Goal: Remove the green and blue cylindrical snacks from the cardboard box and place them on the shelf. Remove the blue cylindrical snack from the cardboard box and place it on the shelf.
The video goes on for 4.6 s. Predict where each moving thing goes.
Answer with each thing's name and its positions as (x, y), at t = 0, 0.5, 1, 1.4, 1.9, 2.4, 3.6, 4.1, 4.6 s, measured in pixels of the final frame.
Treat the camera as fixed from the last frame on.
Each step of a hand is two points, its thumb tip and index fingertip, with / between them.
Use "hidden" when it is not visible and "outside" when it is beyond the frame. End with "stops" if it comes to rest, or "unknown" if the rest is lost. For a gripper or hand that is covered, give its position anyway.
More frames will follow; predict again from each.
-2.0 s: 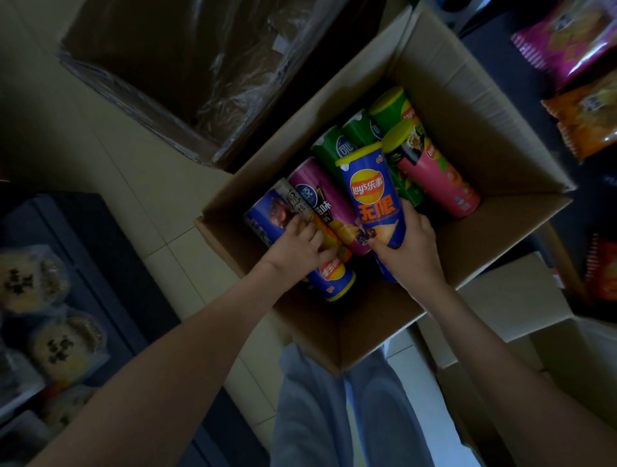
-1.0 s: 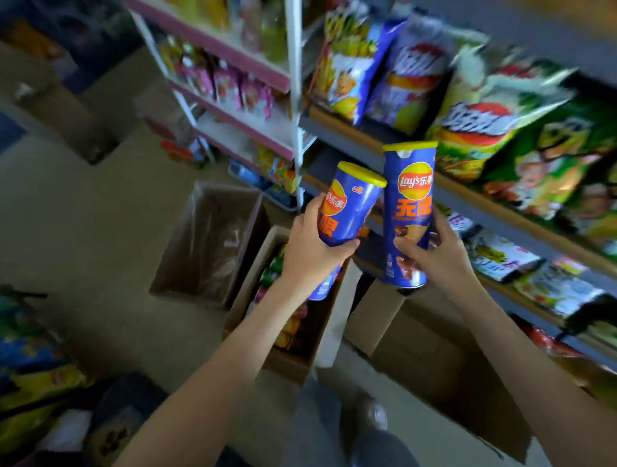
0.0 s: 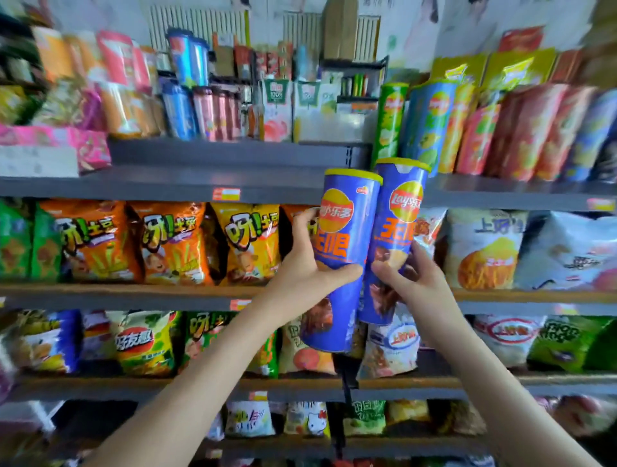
dark blue Lay's chip can: (339, 260) (401, 147) (437, 126) (434, 129) (421, 132) (397, 130) (399, 144) (399, 144) hidden
dark blue Lay's chip can: (392, 241) (511, 145) (507, 132) (482, 132) (474, 133) (468, 133) (497, 123) hidden hidden
left hand: (362, 268)/(329, 212) (416, 156)/(395, 112) (453, 131)/(428, 95) (451, 133)/(428, 98) (434, 151)/(415, 125) (411, 147)/(390, 132) (441, 160)/(430, 153) (357, 386)/(365, 380) outside
right hand: (374, 267)/(381, 247) (492, 169)/(506, 146) (497, 146)/(504, 136) (469, 148)/(481, 135) (457, 159)/(475, 137) (453, 155)/(471, 134) (475, 157)/(479, 142) (366, 378)/(355, 375) outside

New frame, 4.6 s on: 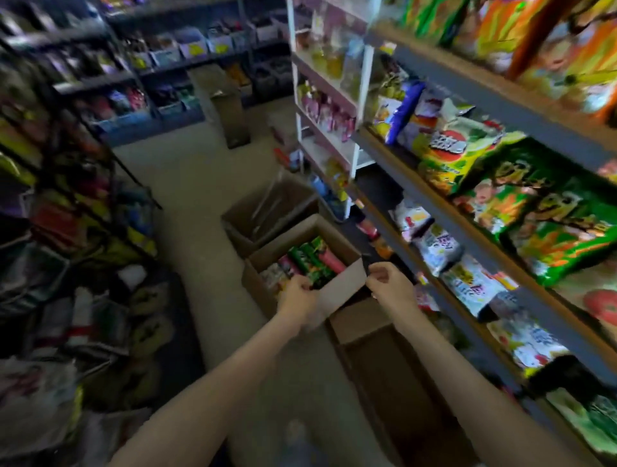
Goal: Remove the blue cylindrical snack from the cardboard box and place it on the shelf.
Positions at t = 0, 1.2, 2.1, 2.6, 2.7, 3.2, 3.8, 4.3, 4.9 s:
pink Lay's chip can: (329, 256) (325, 257) (324, 255) (309, 236) (305, 240) (299, 258) stops
green Lay's chip can with yellow lid: hidden (320, 245) (320, 245) (320, 245) (320, 245) (320, 247) (319, 248) (326, 257) (334, 262)
left hand: (315, 292)/(315, 286) (292, 273)/(287, 266) (303, 262)/(300, 254) (314, 249)/(301, 235) (312, 250)/(298, 236) (303, 265)/(294, 254) stops
right hand: (368, 277)/(367, 270) (325, 267)/(335, 251) (323, 263)/(329, 250) (299, 239)/(317, 234) (297, 241)/(313, 236) (322, 254)/(320, 239) (318, 250)/(315, 240) (325, 261)/(321, 246) (335, 262)/(331, 249)

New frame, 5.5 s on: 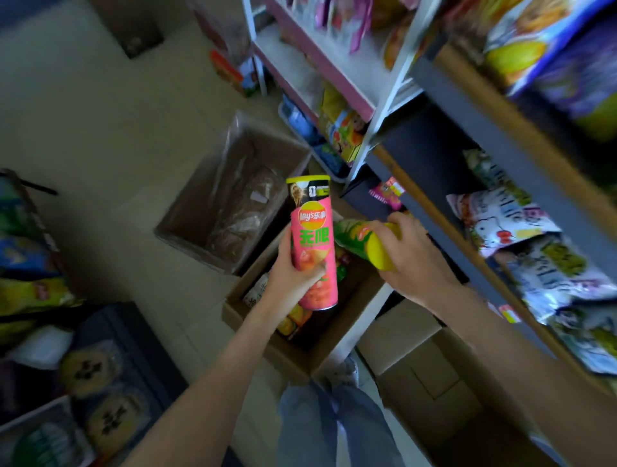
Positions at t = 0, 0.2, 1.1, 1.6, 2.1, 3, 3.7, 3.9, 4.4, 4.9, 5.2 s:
pink Lay's chip can: (313, 243) (370, 236) hidden hidden hidden hidden hidden hidden hidden hidden hidden
green Lay's chip can with yellow lid: (364, 240) (485, 272) hidden hidden hidden hidden hidden hidden hidden hidden hidden
left hand: (333, 264)/(305, 223) (389, 275)/(351, 199) unknown
right hand: (384, 272)/(374, 225) (459, 293)/(546, 211) unknown

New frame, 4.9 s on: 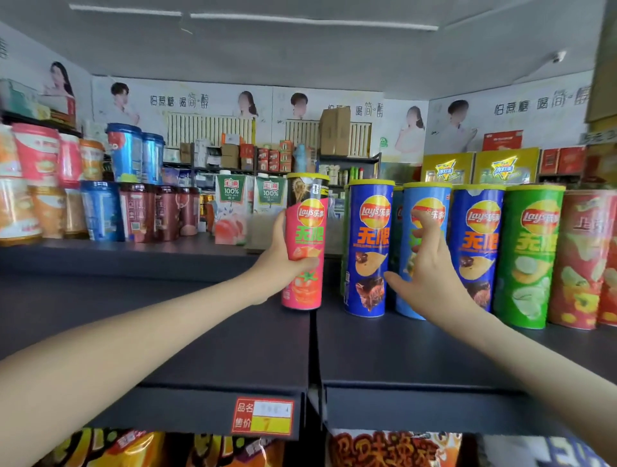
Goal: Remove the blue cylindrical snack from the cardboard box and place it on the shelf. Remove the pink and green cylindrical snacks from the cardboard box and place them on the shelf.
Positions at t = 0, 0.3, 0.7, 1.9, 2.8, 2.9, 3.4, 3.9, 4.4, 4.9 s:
dark blue Lay's chip can: (368, 247) (368, 247) (368, 248) (365, 248) (368, 247) (368, 247) (375, 248) (457, 283) hidden hidden
pink Lay's chip can: (306, 241) (320, 242) (320, 242) (302, 240) (318, 240) (319, 241) (325, 240) (402, 285) hidden hidden
left hand: (319, 262)/(293, 210) (333, 263)/(308, 214) (329, 275)/(305, 216) (310, 272)/(289, 215) (326, 272)/(303, 215) (327, 271)/(305, 216) (328, 275)/(287, 223) outside/(249, 426) unknown
right hand: (384, 273)/(411, 216) (378, 276)/(400, 219) (359, 278)/(394, 222) (343, 291)/(385, 224) (346, 293)/(388, 227) (345, 293)/(388, 228) (362, 292)/(394, 234) (324, 463)/(325, 391) unknown

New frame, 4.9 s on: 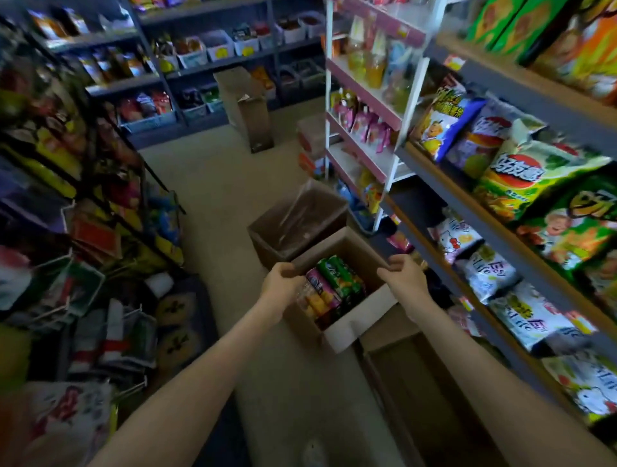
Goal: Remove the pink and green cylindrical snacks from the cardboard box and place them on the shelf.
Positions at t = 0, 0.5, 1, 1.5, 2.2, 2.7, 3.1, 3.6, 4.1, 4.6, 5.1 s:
green Copico chip can with white lid: (345, 274) (345, 274) (345, 268) (349, 273) (336, 243) (314, 255) (314, 263) (322, 235) (391, 130) outside outside
green Copico chip can with white lid: (335, 278) (335, 278) (335, 278) (335, 278) (335, 278) (335, 278) (336, 277) (355, 240) (437, 125) outside hidden
left hand: (302, 278)/(294, 267) (305, 261)/(293, 256) (328, 276)/(316, 265) (333, 274)/(324, 266) (342, 240)/(325, 227) (320, 253)/(306, 234) (320, 266)/(307, 244) (328, 234)/(315, 210) (399, 130)/(385, 89) outside unknown
right hand: (377, 267)/(387, 258) (354, 258)/(364, 253) (345, 278)/(353, 271) (345, 278)/(352, 267) (334, 255)/(347, 243) (341, 263)/(348, 254) (330, 286)/(341, 274) (348, 246)/(366, 239) (418, 138)/(452, 126) outside unknown

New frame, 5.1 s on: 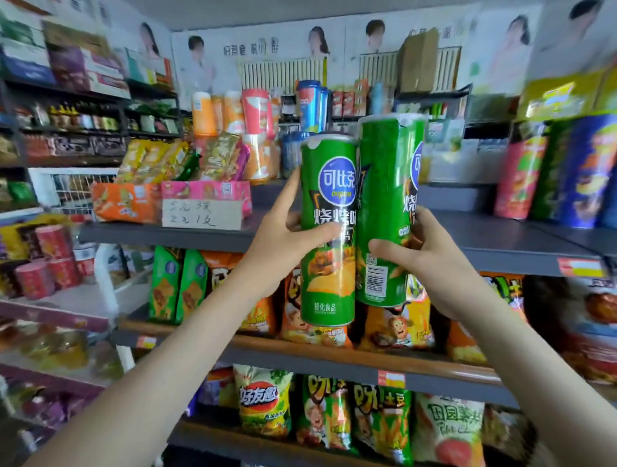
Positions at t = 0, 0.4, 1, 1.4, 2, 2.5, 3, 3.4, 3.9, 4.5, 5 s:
green Copico chip can with white lid: (329, 230) (367, 168) (427, 171) (429, 170) (428, 171) (426, 170) (433, 168) (431, 169) (442, 168) (442, 168) (469, 163)
green Copico chip can with white lid: (389, 211) (453, 154) (518, 166) (510, 166) (494, 167) (491, 166) (488, 164) (486, 163) (488, 163) (491, 163) (507, 161)
left hand: (335, 225)/(303, 164) (372, 168)/(346, 112) (439, 171)/(408, 124) (442, 194)/(409, 136) (440, 193)/(407, 136) (436, 190)/(407, 138) (442, 185)/(416, 145) (444, 185)/(416, 154) (446, 192)/(430, 146) (450, 195)/(425, 148) (456, 192)/(446, 168)
right hand: (370, 247)/(384, 212) (429, 187)/(455, 160) (470, 213)/(521, 142) (465, 209)/(505, 145) (460, 214)/(491, 149) (460, 203)/(482, 150) (458, 202)/(479, 152) (458, 200)/(479, 154) (460, 201)/(481, 155) (465, 202)/(487, 156) (459, 197)/(452, 192)

